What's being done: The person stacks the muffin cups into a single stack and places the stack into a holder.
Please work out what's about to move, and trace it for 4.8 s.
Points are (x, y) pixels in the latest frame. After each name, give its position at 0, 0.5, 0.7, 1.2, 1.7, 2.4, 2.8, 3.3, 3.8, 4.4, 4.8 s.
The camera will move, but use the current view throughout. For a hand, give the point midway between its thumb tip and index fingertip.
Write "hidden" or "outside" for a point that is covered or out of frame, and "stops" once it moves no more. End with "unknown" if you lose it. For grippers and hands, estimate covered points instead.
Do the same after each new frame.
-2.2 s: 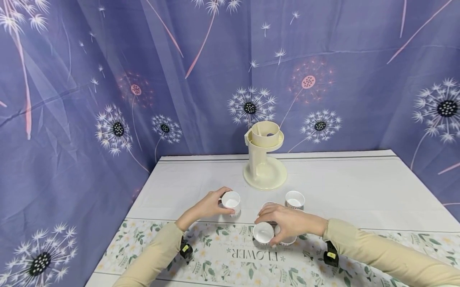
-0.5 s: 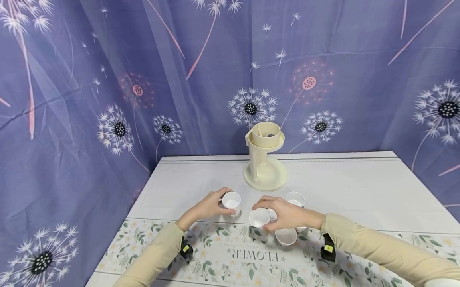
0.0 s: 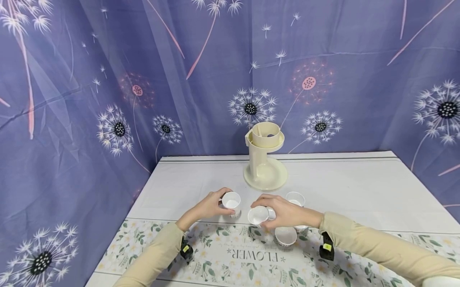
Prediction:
white paper muffin cup: (258, 215) (257, 213) (257, 212) (255, 208) (253, 205) (251, 201) (248, 197) (244, 194) (240, 196) (237, 196) (232, 198)
right hand: (258, 216) (256, 213) (256, 212) (255, 208) (254, 205) (253, 200) (250, 197) (246, 194) (242, 196) (237, 197) (233, 198)

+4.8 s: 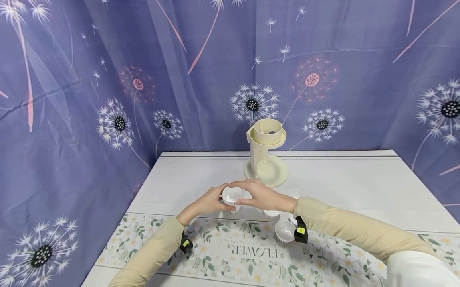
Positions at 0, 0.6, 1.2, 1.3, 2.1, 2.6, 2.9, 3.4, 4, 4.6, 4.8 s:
right hand: (234, 195) (230, 195) (234, 194) (235, 194) (239, 196) (240, 196) (242, 196) (251, 190) (260, 192) (266, 205) (266, 207)

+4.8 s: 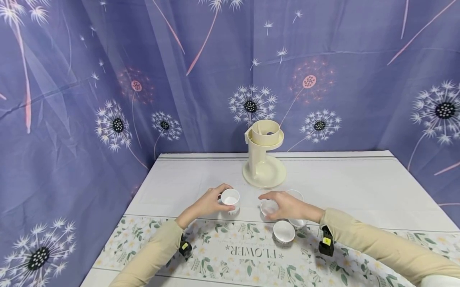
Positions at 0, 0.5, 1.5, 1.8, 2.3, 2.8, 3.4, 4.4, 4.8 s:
white paper muffin cup: (270, 209) (270, 209) (265, 207) (265, 204) (264, 202) (262, 200) (258, 197) (250, 192) (245, 191)
right hand: (264, 207) (266, 211) (266, 207) (264, 203) (263, 201) (260, 198) (257, 196) (249, 192) (246, 189)

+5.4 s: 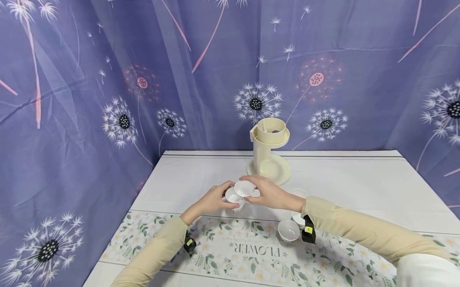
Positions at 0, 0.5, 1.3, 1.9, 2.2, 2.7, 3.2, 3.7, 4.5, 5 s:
white paper muffin cup: (244, 189) (238, 188) (234, 194) stops
right hand: (245, 188) (239, 188) (239, 194) (246, 192) (250, 190) (257, 188) (264, 194) (275, 195) (296, 206) (301, 212)

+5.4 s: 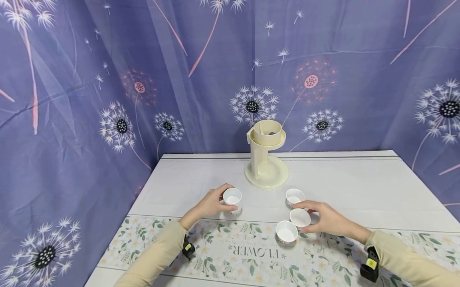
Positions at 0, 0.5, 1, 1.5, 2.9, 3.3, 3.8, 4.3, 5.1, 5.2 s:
white paper muffin cup: (300, 218) (300, 216) (301, 215) (300, 213) (289, 207) (283, 206) (277, 205) (273, 203) (266, 200) (265, 200)
right hand: (298, 218) (298, 216) (299, 214) (299, 212) (286, 207) (281, 205) (276, 203) (272, 203) (265, 199) (264, 199)

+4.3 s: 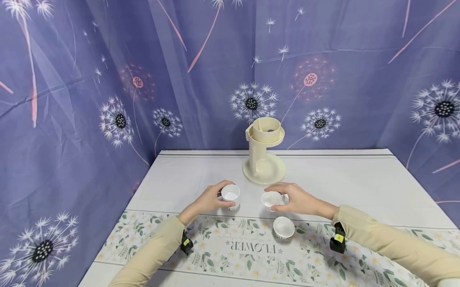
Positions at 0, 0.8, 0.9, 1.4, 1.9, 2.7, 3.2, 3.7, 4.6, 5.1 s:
white paper muffin cup: (272, 199) (265, 196) (264, 196) (260, 193) (254, 190) (245, 188) (240, 188) (233, 190) stops
right hand: (270, 199) (263, 195) (262, 195) (259, 192) (253, 188) (245, 187) (240, 187) (231, 189) (230, 189) (234, 189)

